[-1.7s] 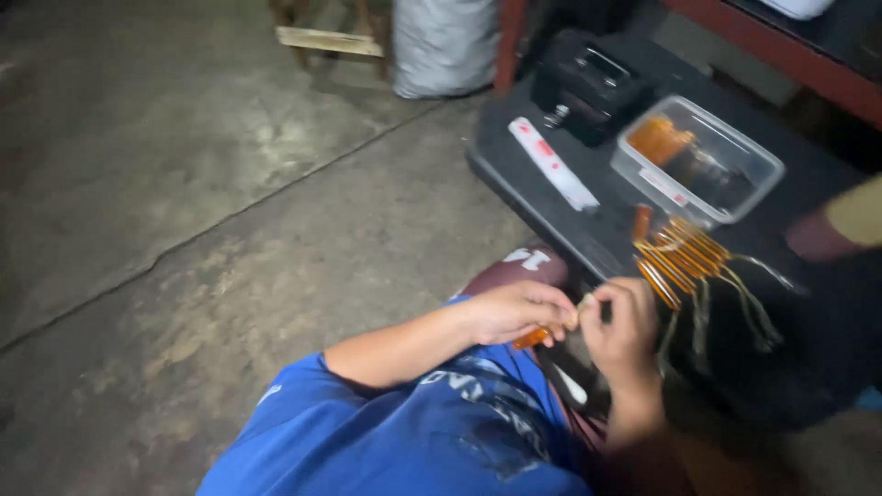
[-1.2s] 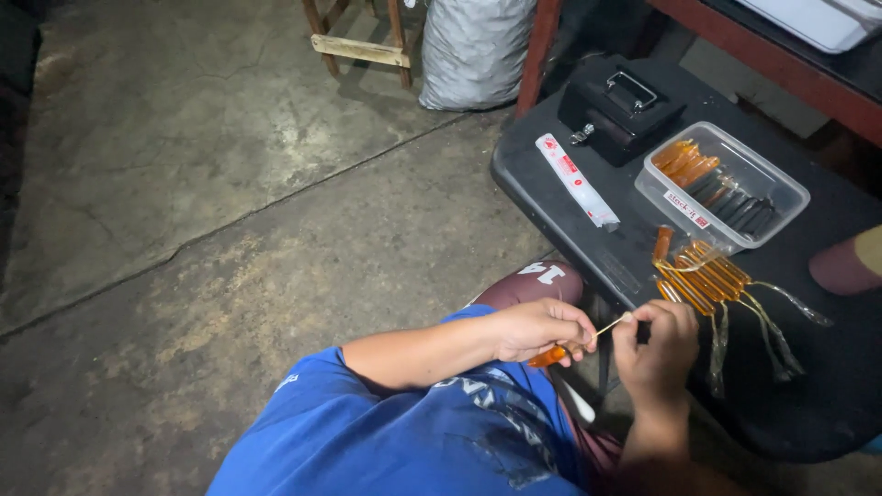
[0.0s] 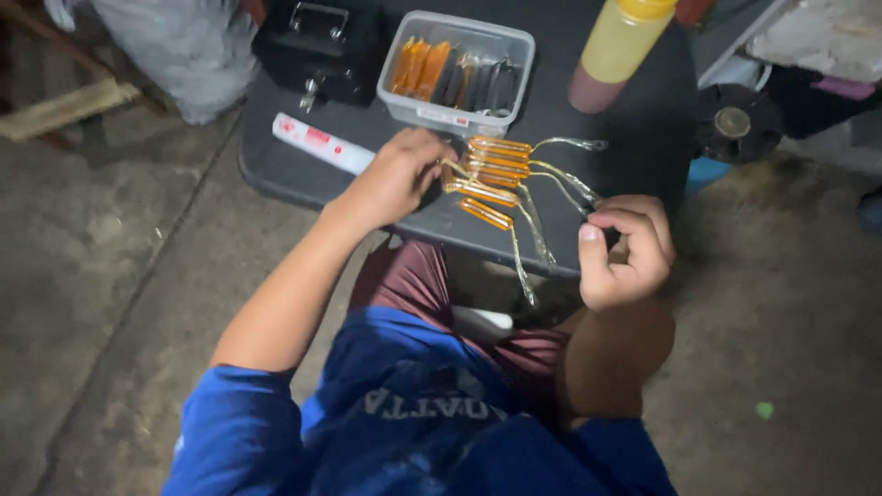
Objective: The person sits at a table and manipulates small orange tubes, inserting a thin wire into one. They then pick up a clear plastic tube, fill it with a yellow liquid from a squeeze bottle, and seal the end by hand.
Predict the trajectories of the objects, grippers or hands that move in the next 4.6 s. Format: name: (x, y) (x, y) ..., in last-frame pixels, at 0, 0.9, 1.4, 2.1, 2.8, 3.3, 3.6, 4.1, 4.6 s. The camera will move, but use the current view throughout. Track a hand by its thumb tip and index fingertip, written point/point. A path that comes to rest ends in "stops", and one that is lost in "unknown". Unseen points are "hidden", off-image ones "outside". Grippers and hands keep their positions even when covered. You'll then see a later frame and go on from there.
orange-filled plastic tube with twisted tail: (444, 164) (473, 150) (489, 143) (493, 135) stops
long white packet with red print: (328, 145) (328, 145) (328, 145) (328, 145) (328, 145) (333, 145) (323, 155) (394, 285) (415, 307)
left hand: (447, 168)/(456, 162) (447, 184)/(456, 180) (490, 148)/(483, 138) (454, 166)/(455, 167) (298, 224)/(295, 234) (378, 172)/(380, 168) (370, 153)/(370, 154) (390, 270)/(406, 275) (420, 296)/(428, 308)
right hand: (588, 220)/(593, 221) (617, 184)/(616, 187) (626, 181)/(624, 185) (628, 184)/(624, 186) (487, 359)/(491, 345) (501, 325)/(498, 308) (471, 301)/(464, 289) (409, 282)/(417, 265) (436, 276)/(429, 292)

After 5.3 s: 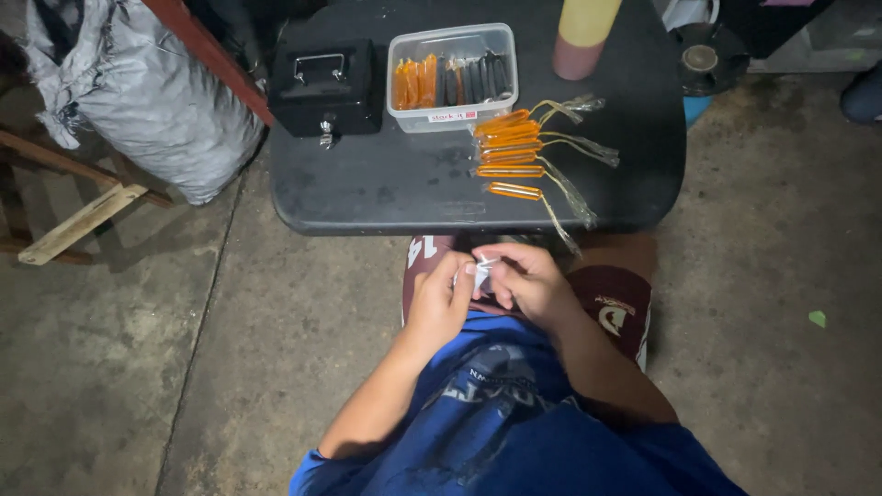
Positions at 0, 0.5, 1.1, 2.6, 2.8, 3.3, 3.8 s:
long white packet with red print: (480, 278) (484, 289) (479, 309) (374, 154) stops
empty clear plastic tube: hidden (498, 260) (514, 287) (473, 276) (456, 317) (441, 317) (454, 288)
left hand: (469, 265)/(478, 277) (491, 280)/(502, 279) (493, 301)/(500, 308) (462, 297)/(520, 300) (461, 281)/(475, 290) (427, 271)/(448, 294) (464, 296)/(479, 321)
right hand: (496, 264)/(482, 252) (491, 256)/(496, 267) (522, 245)/(518, 263) (473, 311)/(472, 303) (457, 348)/(456, 344) (458, 387)/(446, 373) (457, 287)/(441, 262)

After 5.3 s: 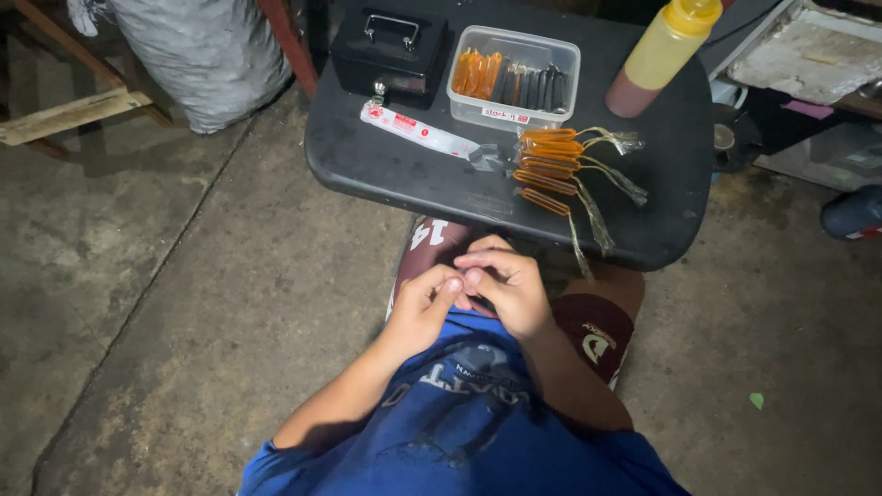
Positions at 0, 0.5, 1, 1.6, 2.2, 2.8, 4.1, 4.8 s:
left hand: (461, 279)/(472, 288) (460, 289)/(465, 287) (452, 285)/(443, 290) (458, 285)/(447, 290) (463, 286)/(451, 288) (465, 284)/(465, 284) (453, 282)/(457, 280) (456, 291)/(446, 292)
right hand: (467, 270)/(459, 262) (454, 276)/(464, 279) (468, 270)/(463, 274) (470, 275)/(466, 277) (468, 275)/(474, 278) (484, 261)/(472, 262) (472, 271)/(468, 269) (463, 275)/(460, 275)

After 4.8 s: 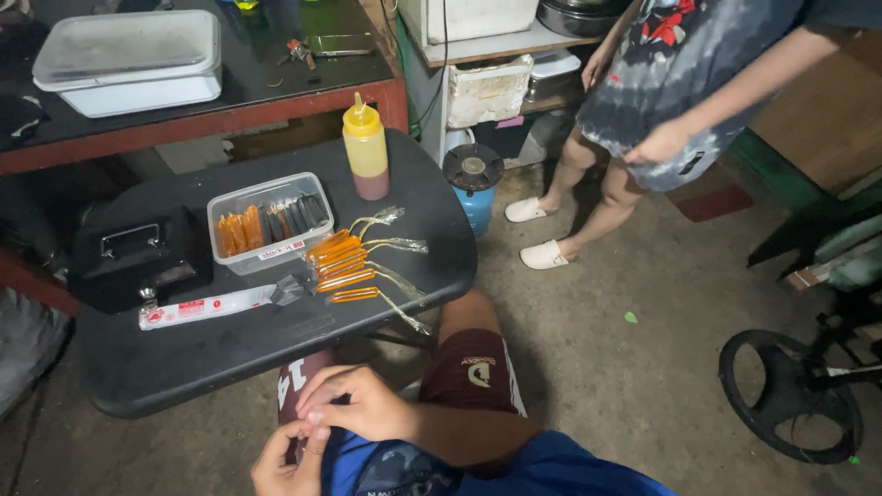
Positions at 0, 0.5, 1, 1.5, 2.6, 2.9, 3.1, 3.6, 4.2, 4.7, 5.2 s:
empty clear plastic tube: (310, 419) (318, 415) (328, 408) (328, 410) (332, 400) (331, 406) (333, 402) (339, 396) (352, 380) stops
left hand: (322, 426)/(314, 434) (325, 427)/(318, 425) (331, 426)/(333, 417) (329, 428)/(336, 427) (326, 426)/(339, 422) (334, 428)/(331, 436) (324, 427)/(338, 420) (338, 428)/(342, 422) (333, 425)/(340, 424) (330, 426)/(337, 427) (337, 429)/(338, 437)
right hand: (303, 414)/(303, 415) (309, 401)/(304, 408) (315, 390)/(311, 401) (316, 394)/(314, 401) (324, 379)/(317, 396) (319, 390)/(320, 395) (323, 384)/(322, 392) (335, 366)/(331, 382) (358, 344)/(351, 361) (366, 334)/(360, 346) (371, 334)/(366, 355)

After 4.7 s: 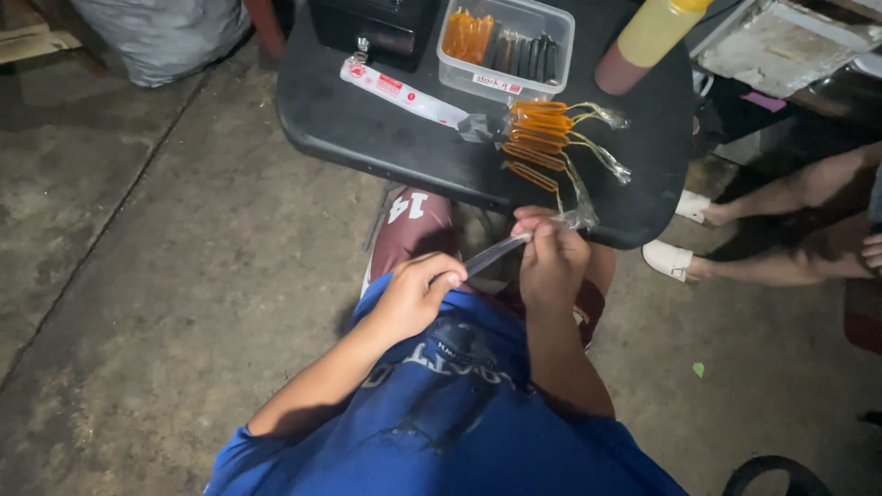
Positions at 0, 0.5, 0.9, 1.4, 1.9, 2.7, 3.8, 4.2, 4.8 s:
empty clear plastic tube: (498, 252) (500, 254) (505, 250) (511, 254) (512, 247) (513, 254) stops
left hand: (460, 272)/(466, 278) (461, 278)/(457, 285) (457, 281)/(460, 283) (456, 284)/(461, 287) (447, 273)/(452, 282) (442, 277)/(438, 279) (436, 272)/(440, 278) (445, 285)/(438, 285) (444, 281)/(445, 281)
right hand: (539, 218)/(523, 225) (550, 222)/(525, 236) (543, 220)/(531, 227) (559, 218)/(546, 224) (572, 218)/(571, 218) (582, 226)/(588, 233) (606, 220)/(592, 220) (591, 233)/(602, 239) (602, 222)/(595, 224)

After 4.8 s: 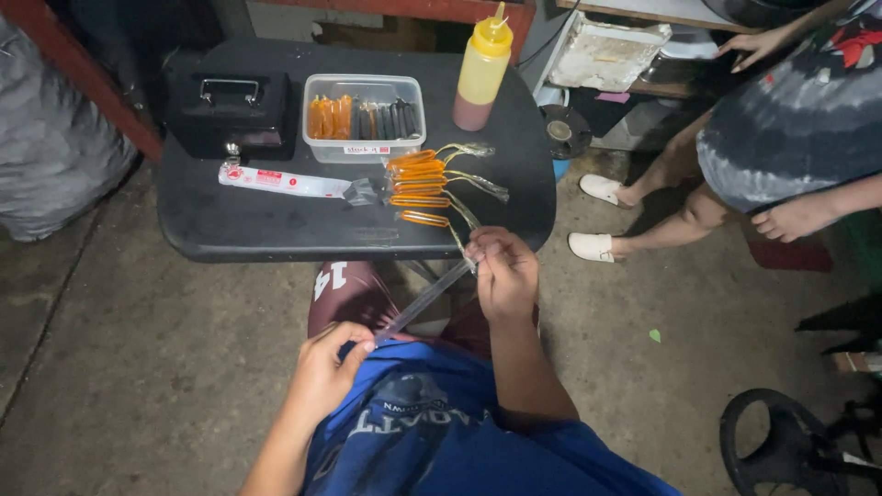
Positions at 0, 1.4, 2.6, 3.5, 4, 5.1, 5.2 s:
empty clear plastic tube: (423, 299) (429, 306) (377, 305) (371, 321) (370, 322) (404, 314) (402, 314)
left hand: (369, 341)/(371, 341) (384, 353)/(374, 327) (383, 304)/(384, 303) (362, 304)/(360, 308) (362, 305)/(359, 307) (381, 291)/(404, 285) (376, 291)/(403, 286)
right hand: (487, 244)/(481, 248) (469, 267)/(466, 274) (377, 348)/(377, 337) (377, 331)/(375, 335) (376, 339)/(378, 336) (396, 326)/(400, 334) (388, 329)/(394, 336)

